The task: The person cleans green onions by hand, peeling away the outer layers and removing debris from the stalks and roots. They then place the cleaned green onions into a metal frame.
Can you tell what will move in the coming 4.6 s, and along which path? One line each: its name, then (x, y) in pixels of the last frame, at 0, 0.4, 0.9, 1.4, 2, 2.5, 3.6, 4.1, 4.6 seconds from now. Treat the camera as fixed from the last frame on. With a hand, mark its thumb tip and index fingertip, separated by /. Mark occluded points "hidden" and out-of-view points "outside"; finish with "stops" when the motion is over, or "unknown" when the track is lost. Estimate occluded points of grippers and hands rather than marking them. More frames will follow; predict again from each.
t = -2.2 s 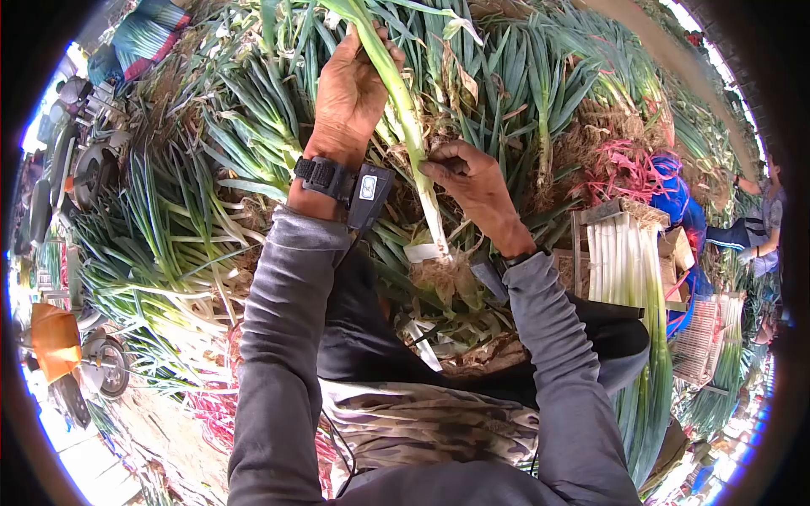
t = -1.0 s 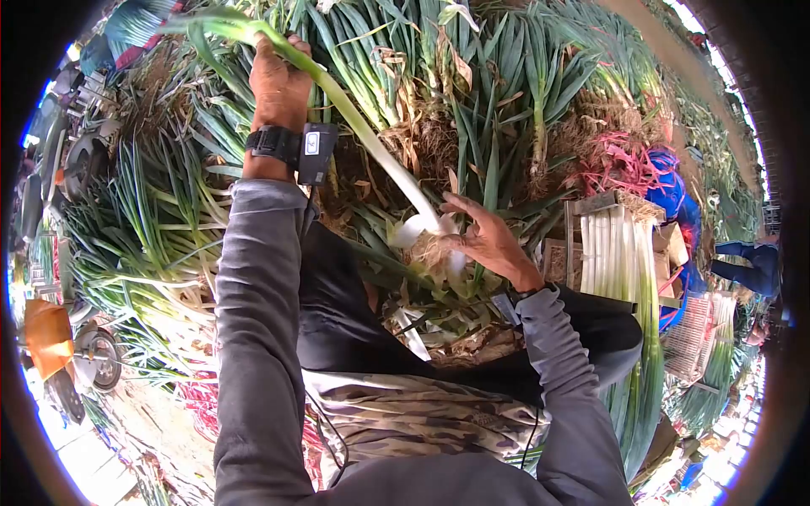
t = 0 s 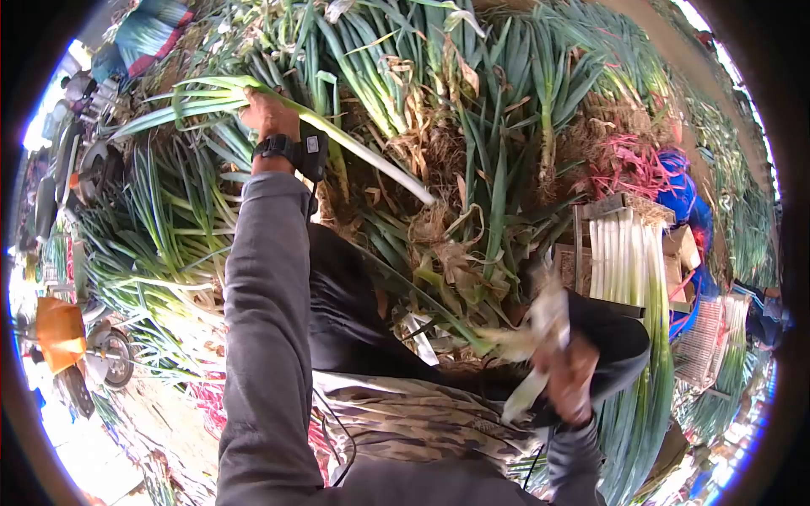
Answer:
slender green onion: (319, 124) (345, 76) (416, 92) (392, 98) (340, 106) (311, 107) (721, 221) (713, 314) (661, 326)
long green onion leaf: hidden (177, 131) (402, 5) (542, 64) (469, 229) hidden hidden hidden hidden
left hand: (246, 87)/(261, 89) (264, 50)/(267, 50) (397, 35)/(408, 39) (361, 34)/(349, 31) (292, 26)/(300, 19) (249, 51)/(252, 48) (504, 142)/(513, 145) (518, 149)/(520, 155) (516, 139)/(521, 144)
right hand: (544, 342)/(538, 337) (428, 262)/(430, 246) (413, 74)/(421, 56) (542, 94)/(542, 77) (474, 240)/(477, 223) (461, 259)/(466, 257) (695, 196)/(687, 179) (706, 342)/(715, 341) (651, 345)/(651, 353)

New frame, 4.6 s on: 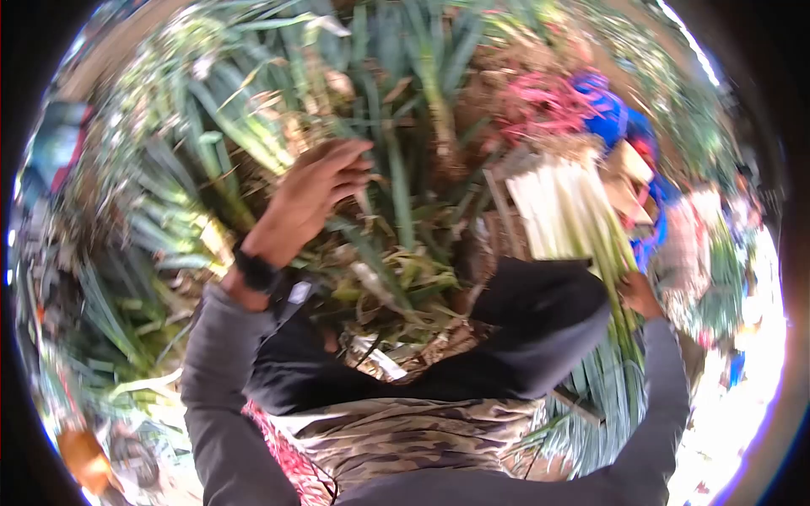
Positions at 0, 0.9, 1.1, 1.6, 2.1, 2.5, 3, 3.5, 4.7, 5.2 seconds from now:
thick green onion: hidden hidden hidden hidden hidden hidden hidden hidden (315, 99) (334, 109)
bunch of loose onion leaves and peels: (386, 272) (369, 272) (371, 288) (389, 296) (387, 280) (382, 286) (393, 184) (272, 167) hidden hidden
left hand: (352, 147)/(367, 146) (165, 169)/(184, 153) (172, 169)/(189, 156) (352, 295)/(341, 327) (373, 296)/(362, 300) (366, 290)/(369, 286) (367, 210)/(373, 200) (222, 154)/(236, 144) (189, 136)/(202, 131) (177, 140)/(196, 130)
right hand: (617, 283)/(621, 290) (354, 245)/(353, 221) (346, 280)/(342, 255) (437, 217)/(449, 236) (399, 243)/(410, 236) (373, 270)/(375, 261) (413, 195)/(403, 190) (268, 108)/(251, 118) (319, 124)/(328, 102) (371, 149)/(374, 150)

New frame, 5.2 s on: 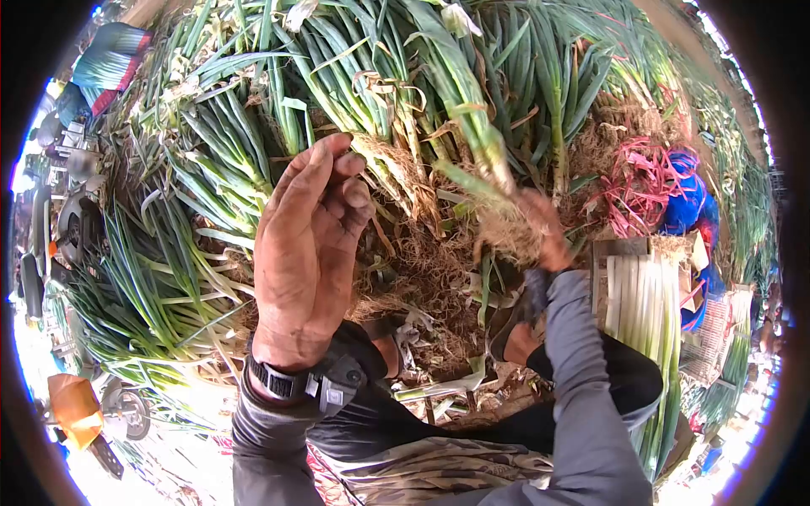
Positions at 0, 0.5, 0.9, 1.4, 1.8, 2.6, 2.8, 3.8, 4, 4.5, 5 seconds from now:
thick green onion: (478, 133) (480, 183) (465, 199) (390, 221) (273, 238) (450, 310) (461, 332) (337, 234) (324, 236) (303, 181) (330, 208)
thin green onion: hidden hidden hidden (461, 220) (508, 186) (499, 289) stops
outer onion leaf with sheath: hidden hidden hidden hidden hidden (450, 229) (460, 253) (457, 315) (444, 380) (448, 356) (474, 391)
left hand: (313, 157)/(344, 142) (349, 182)/(368, 166) (445, 141)/(452, 102) (312, 118)/(321, 103) (133, 201)/(151, 168) (394, 180)/(422, 130) (398, 209)/(421, 138) (270, 146)/(261, 137) (252, 147)/(242, 140) (181, 149)/(232, 126) (254, 139)/(272, 141)
right hand: (514, 201)/(509, 197) (492, 257)/(503, 247) (456, 295)/(485, 265) (490, 273)/(453, 265) (528, 240)/(531, 246) (453, 276)/(453, 239) (464, 297)/(469, 265) (475, 358)/(474, 351) (474, 342)/(486, 323) (469, 328)/(451, 310) (478, 415)/(485, 399)

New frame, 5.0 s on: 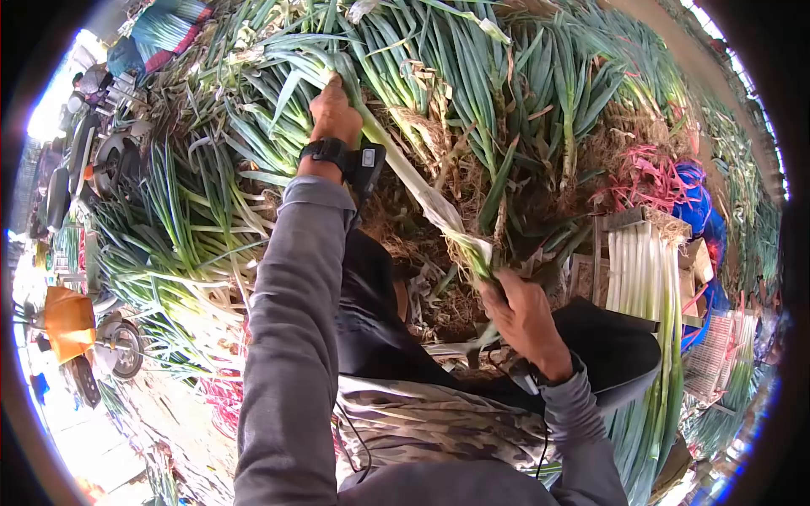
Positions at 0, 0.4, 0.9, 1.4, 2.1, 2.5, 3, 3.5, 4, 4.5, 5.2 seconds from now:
thick green onion: (377, 133) (390, 134) (347, 131) (363, 116) (409, 120) (391, 119) (374, 107) (369, 119) (385, 124) (402, 127) (363, 129)
outer onion leaf with sheath: (481, 268) (514, 318) (569, 364) (455, 249) hidden hidden hidden hidden hidden hidden hidden
left hand: (334, 71)/(344, 77) (351, 68)/(359, 78) (311, 71)/(307, 79) (306, 48)/(302, 55) (375, 22)/(363, 25) (338, 36)/(348, 43) (316, 30)/(343, 31) (305, 31)/(330, 34) (338, 36)/(336, 39) (361, 36)/(346, 40) (306, 60)/(305, 66)
right hand: (484, 295)/(491, 281) (524, 342)/(530, 333) (586, 408)/(584, 410) (461, 269)/(462, 249) (457, 226)/(467, 224) (468, 281)/(481, 279) (485, 232)/(464, 184) (495, 293)/(486, 284) (461, 226)/(455, 211) (455, 208)/(467, 176) (533, 295)/(543, 298)

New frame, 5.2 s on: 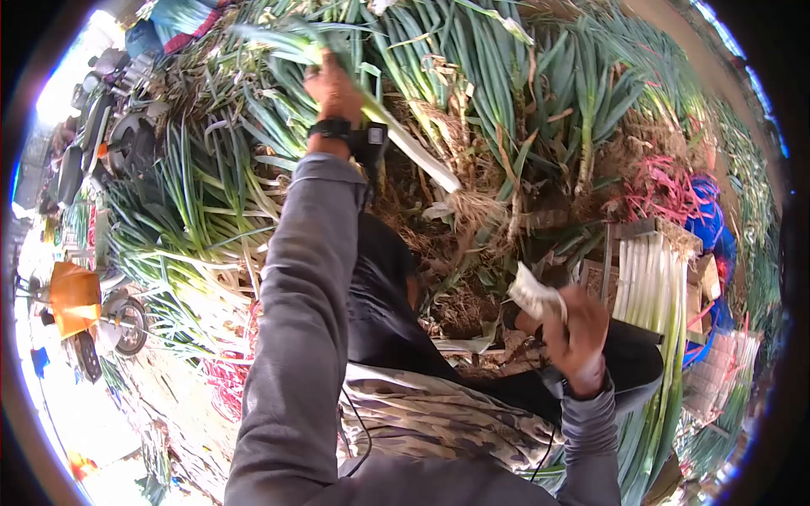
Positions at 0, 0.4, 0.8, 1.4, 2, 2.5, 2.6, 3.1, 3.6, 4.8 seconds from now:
thick green onion: (382, 120) (442, 121) (489, 160) (426, 124) (468, 123) (485, 119) (487, 122) (492, 130) (488, 121) (374, 96)
long green onion leaf: hidden (478, 33) (547, 75) (515, 223) (483, 260) (483, 260) (483, 260) (483, 260) (483, 260) hidden
pale onion peel: hidden hidden hidden hidden hidden hidden hidden hidden (523, 148) (474, 284)
left hand: (328, 48)/(327, 54) (431, 34)/(431, 31) (504, 63)/(502, 57) (416, 37)/(405, 30) (473, 60)/(441, 27) (485, 62)/(457, 38) (488, 65)/(463, 43) (486, 67)/(471, 51) (472, 47)/(475, 49) (317, 31)/(316, 35)
right hand: (543, 297)/(552, 300) (519, 199)/(526, 178) (498, 115)/(502, 108) (484, 307)/(490, 295) (467, 143)/(482, 136) (488, 136)/(504, 133) (492, 143)/(504, 142) (496, 151)/(501, 147) (551, 171)/(550, 172) (472, 269)/(477, 256)

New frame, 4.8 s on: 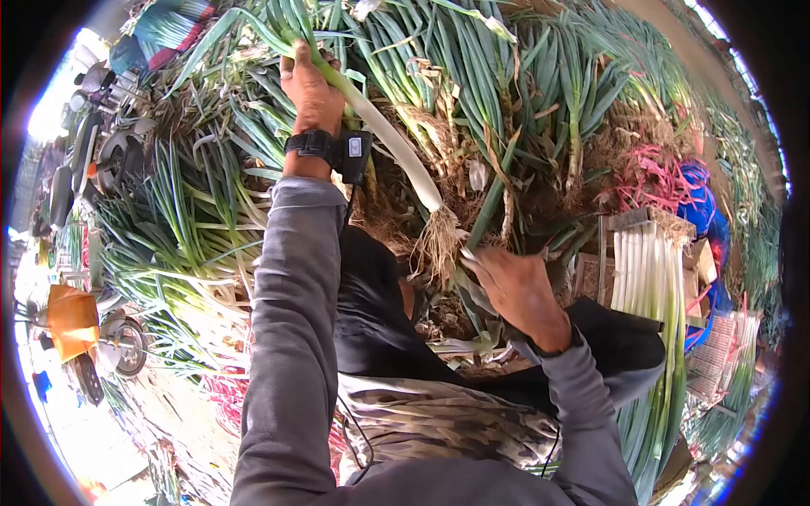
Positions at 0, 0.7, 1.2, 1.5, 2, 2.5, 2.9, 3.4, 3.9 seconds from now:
thick green onion: (361, 104) (410, 100) (414, 104) (384, 103) (387, 97) (374, 113) (429, 127) (501, 137) (493, 171)
left hand: (301, 40)/(300, 45) (375, 25)/(329, 10) (369, 25)/(335, 19) (321, 35)/(302, 36) (308, 44)/(326, 46) (315, 55)/(323, 71) (404, 26)/(404, 37) (526, 104)/(514, 74) (506, 111)/(503, 101)
right hand: (469, 272)/(473, 258) (467, 190)/(480, 177) (494, 188)/(493, 185) (533, 248)/(527, 240) (450, 219)/(457, 181) (524, 354)/(521, 333) (524, 236)/(528, 218) (493, 40)/(526, 38) (521, 64)/(528, 72)

